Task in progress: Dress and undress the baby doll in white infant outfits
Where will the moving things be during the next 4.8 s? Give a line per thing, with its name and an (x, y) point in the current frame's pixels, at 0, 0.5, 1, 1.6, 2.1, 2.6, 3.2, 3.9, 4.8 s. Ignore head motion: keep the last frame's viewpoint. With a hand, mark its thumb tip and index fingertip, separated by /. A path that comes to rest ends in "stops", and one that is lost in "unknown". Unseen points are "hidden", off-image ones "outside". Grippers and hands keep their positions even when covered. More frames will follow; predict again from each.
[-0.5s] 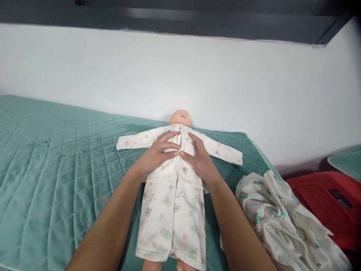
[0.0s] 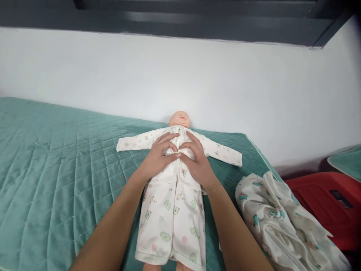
white printed baby shirt: (178, 152) (198, 152) (203, 153) (201, 160) (208, 157) (207, 163) (149, 154) (148, 156) (150, 158)
left hand: (182, 153)/(178, 155) (150, 132)/(154, 136) (143, 137)/(143, 135) (155, 136)/(158, 129) (144, 135)/(149, 131) (147, 137)/(150, 130) (144, 134)/(145, 131) (143, 133)/(145, 130) (144, 140)/(146, 130)

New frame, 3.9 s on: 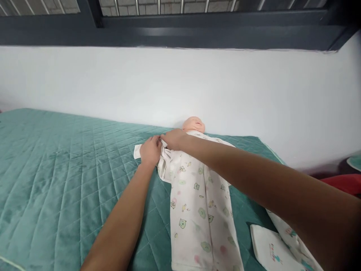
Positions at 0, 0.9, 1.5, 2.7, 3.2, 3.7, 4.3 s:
baby doll: (196, 169) (202, 173) (197, 168) (186, 158) (179, 157) (177, 156) (178, 149)
white printed baby shirt: (165, 163) (168, 167) (171, 166) (266, 174) (264, 172) (262, 173) (259, 171)
left hand: (159, 140)/(160, 137) (161, 147)/(161, 137) (156, 146)/(158, 140) (224, 154)/(221, 147) (223, 153)/(223, 149) (227, 153)/(224, 150) (222, 150)/(219, 143)
right hand: (168, 147)/(165, 142) (172, 145)/(168, 140) (219, 145)/(213, 138) (234, 151)/(230, 150) (236, 150)/(232, 152) (236, 149)/(232, 152) (242, 151)/(237, 150)

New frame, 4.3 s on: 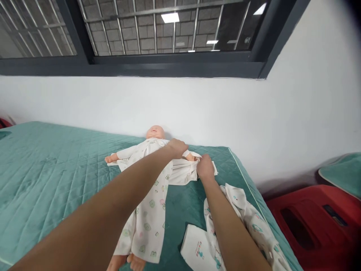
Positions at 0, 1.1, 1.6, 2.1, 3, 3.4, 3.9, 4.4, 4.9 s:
baby doll: (148, 157) (149, 165) stops
white printed baby pants: (149, 212) (149, 212) (149, 212) (149, 197) (149, 199) (146, 202) (148, 207) (148, 210) (148, 212)
left hand: (183, 157)/(183, 152) (152, 160)/(153, 151) (137, 162)/(136, 156) (150, 143)/(151, 139) (152, 150)/(152, 146) (146, 148)/(149, 150) (142, 157)/(137, 161) (131, 174)/(132, 175) (131, 174)/(132, 176)
right hand: (202, 159)/(201, 158) (199, 155)/(199, 156) (200, 154)/(202, 154) (196, 154)/(200, 149) (149, 155)/(159, 140) (149, 156)/(156, 149) (153, 156)/(162, 160) (162, 160)/(163, 165) (163, 178)/(166, 181)

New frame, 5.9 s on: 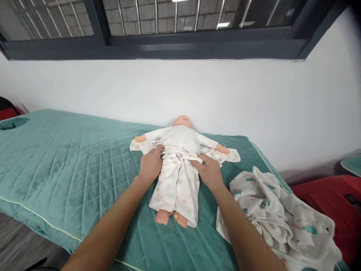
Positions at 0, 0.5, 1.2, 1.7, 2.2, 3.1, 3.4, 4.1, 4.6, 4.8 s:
white printed baby pants: (178, 185) (178, 183) (175, 186) (176, 189) (174, 193) (174, 215) (169, 240) (142, 210) (156, 218) (166, 218)
left hand: (159, 156)/(163, 149) (160, 158)/(164, 154) (156, 173)/(160, 171) (152, 195)/(156, 194) (149, 196)/(155, 186) (150, 234)/(156, 207) (130, 257)/(142, 235) (75, 204)/(103, 182) unknown
right hand: (191, 159)/(199, 166) (188, 160)/(195, 160) (186, 181)/(193, 186) (186, 184)/(189, 180) (169, 230)/(181, 201) (168, 251)/(178, 227) outside/(173, 260) unknown

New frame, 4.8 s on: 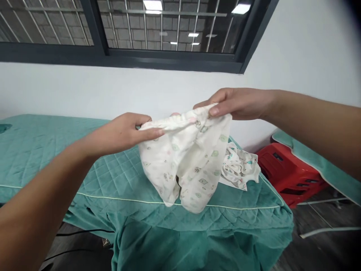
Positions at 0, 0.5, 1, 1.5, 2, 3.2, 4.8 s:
baby doll: (177, 135) (177, 135) (177, 135) (177, 135) (177, 135) (113, 125) (116, 129)
white printed baby shirt: (196, 140) (196, 140) (196, 140) (196, 140) (196, 140) (196, 140) (191, 162)
white printed baby pants: (185, 157) (172, 152) (135, 107) (148, 163) (148, 163) (148, 163) (200, 155)
left hand: (161, 132)/(152, 135) (139, 108)/(137, 115) (117, 45)/(115, 59) (156, 151)/(156, 154) (173, 133)/(177, 139) (103, 126)/(106, 132) (213, 157)/(222, 158)
right hand: (201, 112)/(200, 123) (187, 106)/(192, 115) (135, 72)/(119, 66) (174, 141)/(171, 143) (178, 118)/(188, 116) unknown

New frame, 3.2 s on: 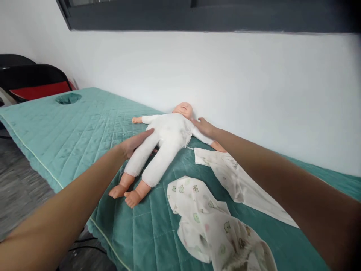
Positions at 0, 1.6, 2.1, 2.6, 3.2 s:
baby doll: (168, 132) (173, 145) stops
white printed baby pants: (214, 230) hidden hidden outside hidden

